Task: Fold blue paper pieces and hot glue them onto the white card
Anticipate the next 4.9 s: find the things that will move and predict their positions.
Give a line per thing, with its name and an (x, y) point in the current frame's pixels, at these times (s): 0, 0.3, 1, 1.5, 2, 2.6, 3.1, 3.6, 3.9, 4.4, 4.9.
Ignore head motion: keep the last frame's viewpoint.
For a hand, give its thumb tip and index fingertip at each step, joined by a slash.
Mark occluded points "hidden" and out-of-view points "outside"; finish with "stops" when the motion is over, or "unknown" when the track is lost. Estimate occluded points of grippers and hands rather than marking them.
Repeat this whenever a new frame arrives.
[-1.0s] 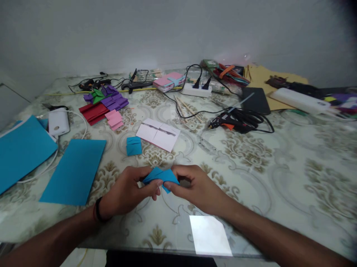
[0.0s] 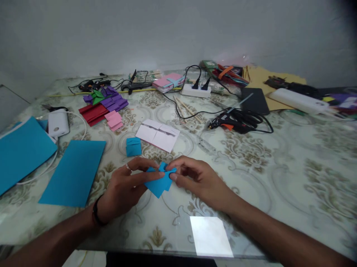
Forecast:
left hand: (149, 175)/(164, 177) (148, 169)/(156, 162) (153, 177)/(156, 181) (152, 180)/(159, 183) (160, 183)/(162, 184) (159, 182)/(160, 185) (159, 184)/(162, 188) (154, 180)/(156, 184) (153, 178)/(156, 182) (157, 181)/(155, 189) (158, 179)/(161, 183)
right hand: (169, 174)/(167, 172) (171, 171)/(167, 168) (170, 177)/(165, 179) (168, 181)/(166, 182) (169, 183)/(166, 185) (170, 183)/(167, 185) (170, 187)/(168, 189) (175, 183)/(174, 185) (175, 182)/(171, 182) (174, 178)/(172, 181) (174, 179)/(171, 181)

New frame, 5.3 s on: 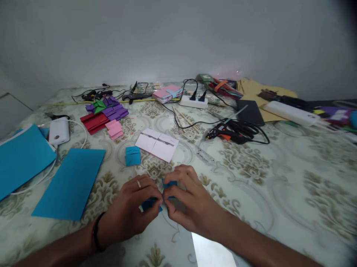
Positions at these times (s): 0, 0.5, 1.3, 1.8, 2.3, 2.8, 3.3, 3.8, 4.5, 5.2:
folded blue paper piece: (158, 197) (163, 192) (161, 189) (156, 202) (163, 204) (161, 200) (160, 201) (163, 197) stops
left hand: (160, 198)/(162, 205) (158, 196)/(159, 203) (154, 187)/(155, 192) (158, 200)/(160, 205) (159, 199)/(157, 205) (155, 196)/(156, 196) (159, 199)/(161, 200) (158, 199)/(161, 208) (158, 199)/(159, 206) (156, 201)/(158, 208)
right hand: (168, 198)/(166, 202) (173, 196)/(171, 201) (174, 187)/(173, 194) (166, 198)/(165, 204) (171, 196)/(170, 203) (171, 192)/(170, 197) (170, 194)/(168, 200) (169, 198)/(170, 204) (170, 200)/(169, 202) (170, 199)/(170, 206)

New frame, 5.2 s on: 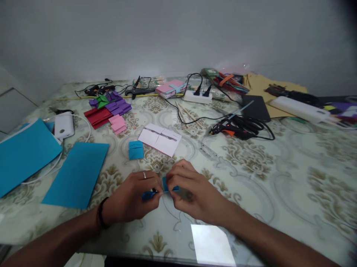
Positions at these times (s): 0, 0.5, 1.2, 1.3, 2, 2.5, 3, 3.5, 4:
folded blue paper piece: (164, 188) (165, 186) (162, 191) (161, 193) (163, 184) (166, 169) (170, 178) (171, 185) (167, 180)
left hand: (158, 192)/(160, 199) (158, 187)/(157, 193) (156, 187)/(157, 191) (156, 189)/(157, 193) (156, 178)/(157, 181) (155, 178)/(161, 163) (159, 182)/(163, 165) (162, 189)/(168, 173) (158, 179)/(160, 166)
right hand: (172, 191)/(172, 196) (178, 183)/(176, 187) (173, 187)/(170, 191) (172, 188)/(170, 192) (178, 176)/(176, 181) (178, 173)/(174, 174) (182, 166)/(173, 152) (170, 182)/(163, 178) (173, 170)/(165, 175)

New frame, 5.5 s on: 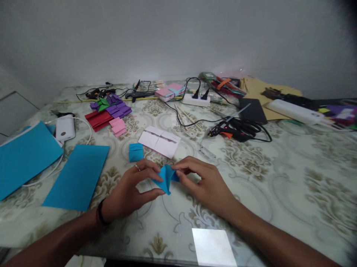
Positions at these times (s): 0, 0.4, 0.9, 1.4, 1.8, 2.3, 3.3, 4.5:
folded blue paper piece: (166, 178) (165, 176) (165, 177) (162, 182) (159, 182) (159, 184) (159, 185) (161, 179)
left hand: (164, 191)/(162, 183) (159, 186)/(157, 184) (157, 185)/(153, 187) (164, 192)/(162, 185) (159, 184)/(149, 190) (160, 185)/(158, 193) (159, 185)/(158, 193) (158, 177)/(157, 171)
right hand: (177, 170)/(171, 170) (173, 176)/(170, 172) (170, 181)/(168, 180) (166, 185)/(163, 187) (167, 186)/(166, 186) (167, 185)/(165, 186) (166, 186)/(168, 191) (169, 178)/(166, 181)

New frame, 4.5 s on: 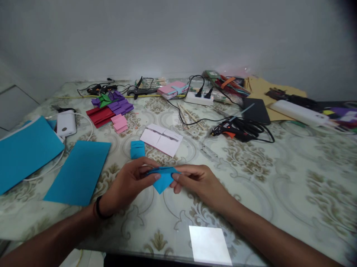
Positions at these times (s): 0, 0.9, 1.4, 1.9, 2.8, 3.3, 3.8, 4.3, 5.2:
folded blue paper piece: (163, 177) (168, 176) (169, 179) (169, 180) (168, 183) (168, 184) (167, 190) (164, 191) (171, 191)
left hand: (160, 175)/(159, 169) (155, 173)/(154, 173) (156, 178)/(158, 185) (157, 175)/(159, 168) (157, 177)/(157, 186) (162, 179)/(160, 186) (164, 188)/(160, 195) (163, 186)/(156, 198) (161, 190)/(164, 190)
right hand: (171, 176)/(168, 179) (179, 174)/(172, 176) (173, 178)/(178, 181) (170, 180)/(177, 184) (167, 185)/(169, 186) (168, 186)/(171, 188) (168, 189)/(173, 196) (176, 190)/(186, 199) (179, 191)/(178, 194)

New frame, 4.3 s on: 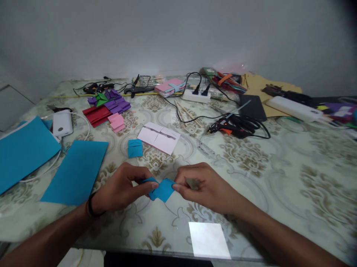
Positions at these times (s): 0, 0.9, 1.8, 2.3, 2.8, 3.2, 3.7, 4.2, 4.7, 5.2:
folded blue paper piece: (161, 189) (168, 188) (166, 195) (147, 180) (162, 176) (160, 176) (165, 186) (166, 192) (166, 185) (166, 185)
left hand: (159, 184)/(153, 196) (158, 188)/(161, 188) (161, 192)/(162, 198) (145, 179)/(148, 181) (151, 176)/(154, 169) (154, 174)/(159, 171) (157, 182)/(161, 185) (157, 185)/(162, 189) (151, 184)/(156, 188) (158, 183)/(163, 182)
right hand: (173, 187)/(183, 196) (176, 188)/(174, 192) (175, 196)/(173, 197) (187, 178)/(187, 180) (170, 176)/(171, 175) (175, 173)/(170, 176) (169, 184)/(172, 189) (169, 189)/(167, 195) (176, 189)/(176, 196) (174, 187)/(174, 190)

